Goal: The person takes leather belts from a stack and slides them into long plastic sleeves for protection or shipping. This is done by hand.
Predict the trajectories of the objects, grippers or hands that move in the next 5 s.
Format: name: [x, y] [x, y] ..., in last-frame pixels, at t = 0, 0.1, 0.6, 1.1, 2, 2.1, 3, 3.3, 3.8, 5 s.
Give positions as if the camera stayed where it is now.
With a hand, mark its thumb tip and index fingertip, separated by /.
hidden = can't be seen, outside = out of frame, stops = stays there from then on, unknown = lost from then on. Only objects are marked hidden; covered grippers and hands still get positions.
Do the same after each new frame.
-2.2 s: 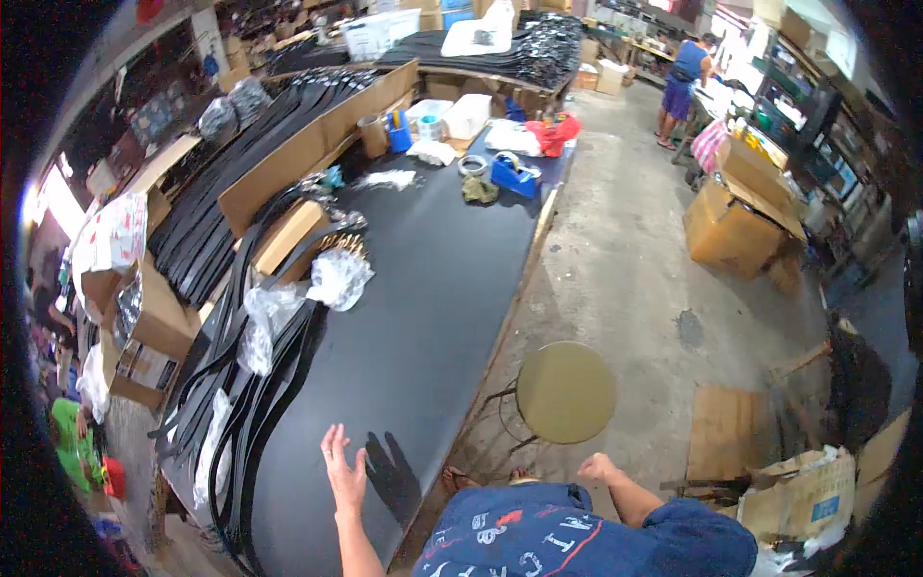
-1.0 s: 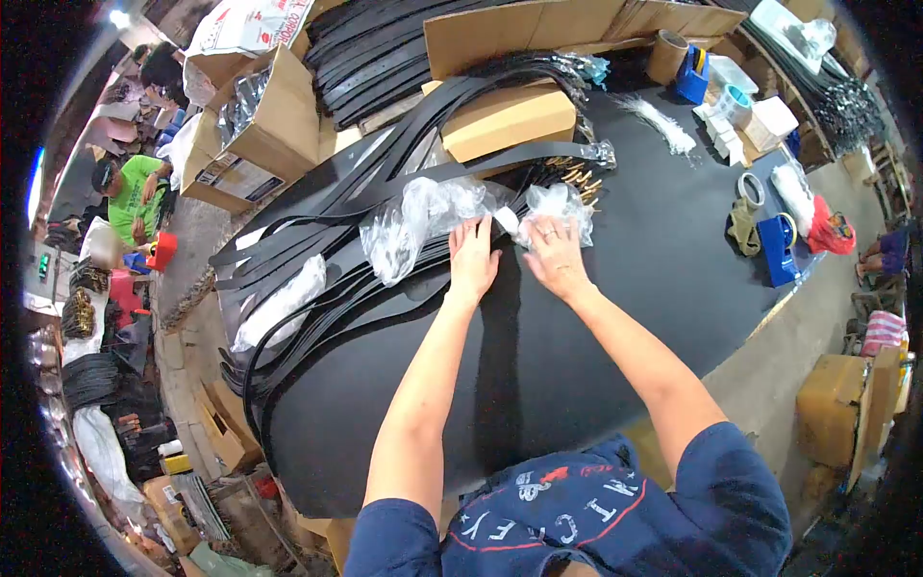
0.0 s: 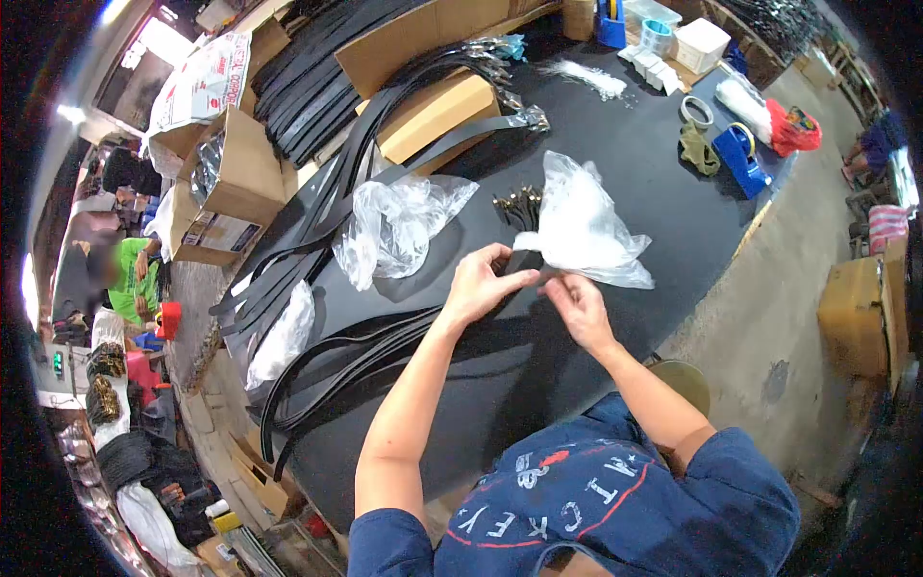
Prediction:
bundle of black belts with gold buckles: [411, 332] [419, 339] [464, 366] [468, 371] [442, 366] [433, 365] [430, 371] [427, 374] [436, 373] [456, 351]
large translucent plastic bag with marker writing: [584, 228] [606, 237] [639, 299] [646, 302] [633, 326] [619, 332] [611, 323] [612, 330] [609, 322] [627, 275]
left hand: [533, 276]/[516, 265] [545, 293]/[528, 277] [583, 324]/[568, 304] [597, 310]/[599, 300] [593, 312]/[602, 297] [588, 315]/[599, 301] [588, 310]/[590, 300] [588, 309]/[592, 304] [586, 309]/[592, 295] [573, 278]/[570, 269]
right hand: [547, 288]/[546, 279] [568, 275]/[568, 266] [609, 322]/[595, 332] [614, 320]/[613, 308] [612, 309]/[613, 297] [610, 318]/[609, 306] [604, 309]/[595, 301] [604, 322]/[605, 305] [599, 315]/[600, 308] [594, 294]/[598, 278]

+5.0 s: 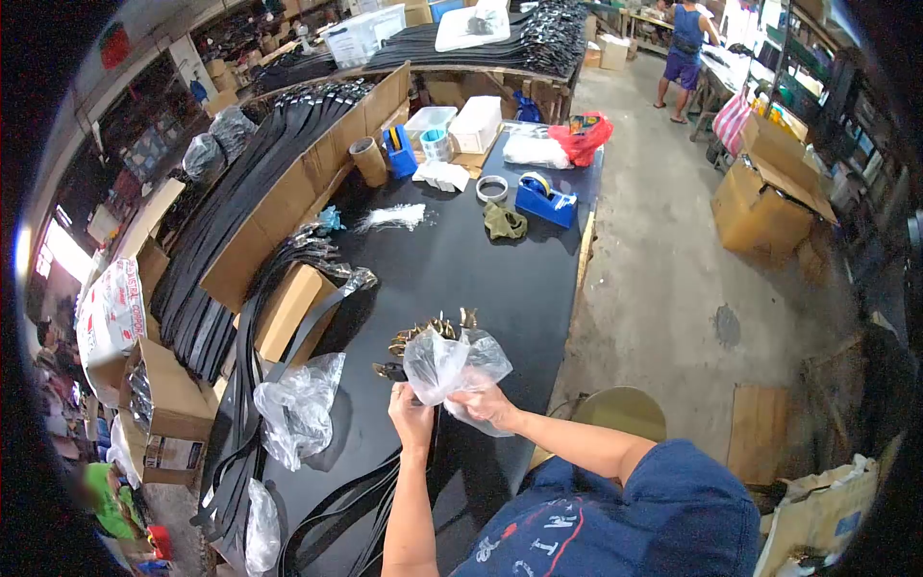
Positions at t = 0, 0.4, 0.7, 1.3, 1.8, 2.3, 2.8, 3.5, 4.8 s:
bundle of black belts with gold buckles: [378, 486] [385, 492] [422, 479] stops
large translucent plastic bag with marker writing: [456, 369] [470, 369] [483, 386] [471, 368] [469, 370] [481, 377] [450, 387] [451, 406] [284, 421]
left hand: [430, 392]/[423, 387] [439, 396]/[436, 387] [454, 416]/[455, 409] [458, 398]/[452, 401] [460, 399]/[449, 401] [466, 406]/[454, 402] [435, 390]/[434, 394] [415, 370]/[416, 383] [223, 431]/[233, 412]
right hand: [449, 395]/[447, 382] [469, 389]/[468, 384] [507, 366]/[505, 365] [478, 414]/[475, 400] [479, 390]/[478, 388] [466, 412]/[464, 395] [465, 408]/[467, 384] [475, 392]/[475, 401] [482, 394]/[475, 379]

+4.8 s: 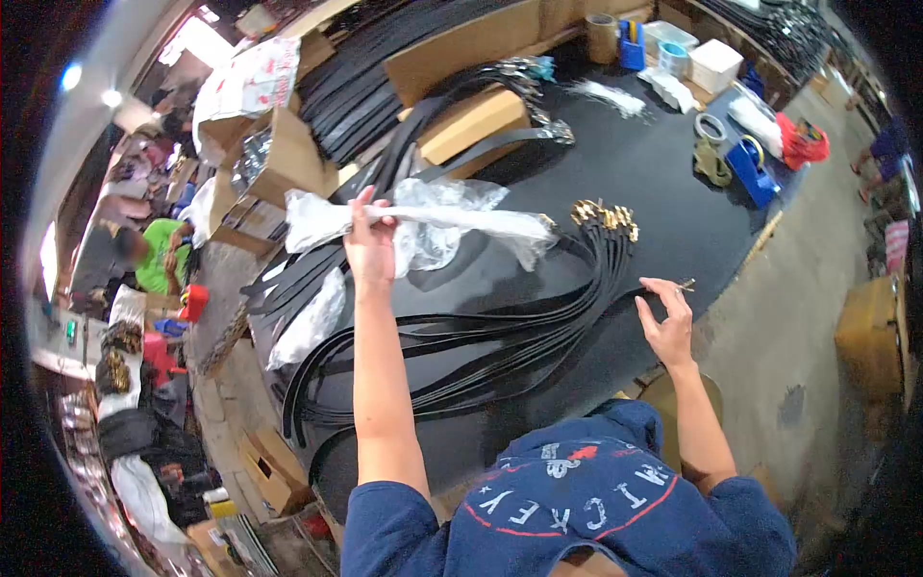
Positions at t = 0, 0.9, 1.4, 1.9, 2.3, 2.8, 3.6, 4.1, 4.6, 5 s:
large translucent plastic bag with marker writing: [425, 221] [465, 282] [454, 293] [459, 288] [484, 240] [532, 229] [546, 330] [546, 341] [547, 340] [663, 283]
left hand: [350, 203]/[370, 190] [466, 290]/[486, 291] [441, 291]/[441, 255] [328, 277]/[336, 286] [478, 286]/[498, 282] [487, 283]/[502, 282] [468, 310]/[487, 323] [467, 326]/[467, 333] [475, 339]/[473, 333] [544, 395]/[545, 388]
right hand: [642, 300]/[647, 282] [493, 273]/[485, 275] [480, 310]/[477, 299] [615, 198]/[596, 202] [593, 147]/[578, 155] [596, 266]/[555, 251] [594, 297]/[597, 291] [601, 296]/[607, 279] [579, 311]/[578, 305] [757, 210]/[710, 172]

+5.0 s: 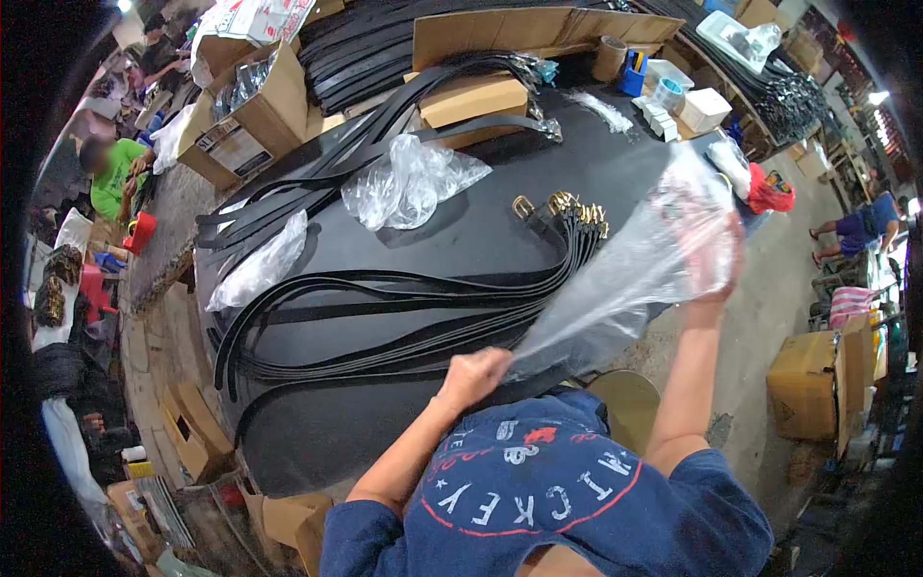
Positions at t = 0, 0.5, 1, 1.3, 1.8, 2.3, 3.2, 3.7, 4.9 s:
large translucent plastic bag with marker writing: [642, 267] [597, 327] [676, 233] [633, 179] [612, 162] [614, 171] [605, 163] stops
black belt with wrapped silver buckle: [430, 136] [430, 136] [430, 136] [430, 136] [433, 141] [449, 142] [456, 135] [439, 159] [430, 135]
left hand: [505, 367]/[507, 359] [573, 297]/[586, 231] [598, 238]/[602, 231] [568, 143]/[569, 150] [559, 130]/[563, 137] [554, 131]/[555, 126] [555, 93]/[558, 73] [548, 136]/[542, 114] [567, 304]/[544, 261]
right hand: [735, 215]/[700, 179] [707, 346]/[594, 352] [735, 146]/[716, 135] [643, 74]/[640, 65] [574, 145]/[571, 117] [575, 171]/[568, 146] [557, 145]/[550, 129] [587, 167]/[580, 142] [609, 276]/[622, 243]

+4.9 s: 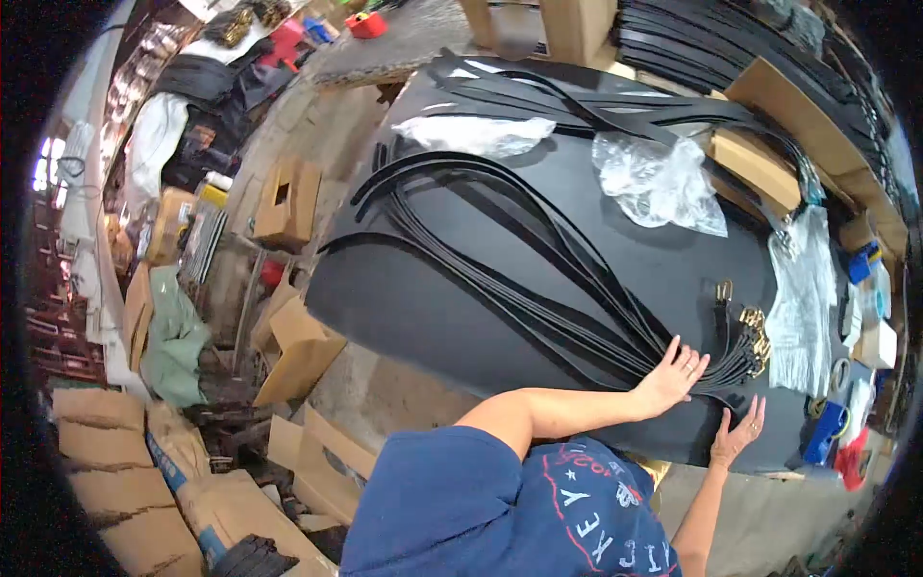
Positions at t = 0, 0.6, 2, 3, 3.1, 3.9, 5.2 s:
bundle of black belts with gold buckles: [570, 320] [612, 334] [700, 349] [650, 369] [653, 368] [651, 366] [604, 343]
left hand: [687, 399]/[707, 353] [692, 395]/[706, 360] [714, 402]/[728, 349] [722, 398]/[728, 364] [722, 399]/[729, 364] [721, 397]/[727, 364] [541, 261]/[526, 227]
right hand: [728, 408]/[759, 395] [730, 407]/[773, 404] [736, 412]/[754, 404] [812, 343]/[801, 337] [816, 339]/[813, 333] [743, 423]/[780, 399] [703, 393]/[722, 354]

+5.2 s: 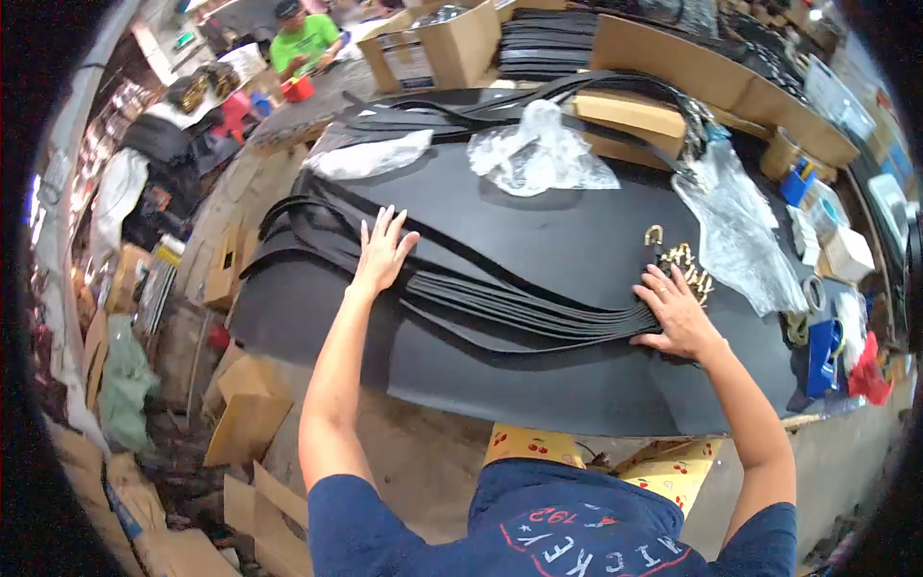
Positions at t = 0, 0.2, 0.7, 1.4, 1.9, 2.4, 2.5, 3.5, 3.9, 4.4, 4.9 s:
bundle of black belts with gold buckles: [490, 303] [531, 311] [531, 311] [531, 311] [531, 311] [531, 311] [531, 311] [531, 311] [531, 311] [531, 311] [546, 316]
bunch of small clear plastic sleeves: hidden hidden hidden hidden hidden hidden hidden [551, 180] [582, 184] [634, 231] [634, 231]
left hand: [416, 237]/[401, 213] [494, 210]/[496, 184] [527, 147]/[522, 143] [531, 141]/[518, 135] [536, 148]/[525, 138] [545, 157]/[535, 140] [543, 153]/[534, 139] [560, 179]/[552, 180] [596, 206]/[551, 182] [617, 261]/[595, 220] [697, 360]/[702, 352]
right hand: [637, 342]/[641, 289] [624, 361]/[630, 308] [626, 381]/[634, 353] [634, 380]/[630, 355] [636, 375]/[629, 355] [637, 373]/[632, 353] [638, 373]/[633, 354] [639, 382]/[642, 365] [639, 384]/[642, 367] [663, 406]/[664, 396] [705, 387]/[689, 375]

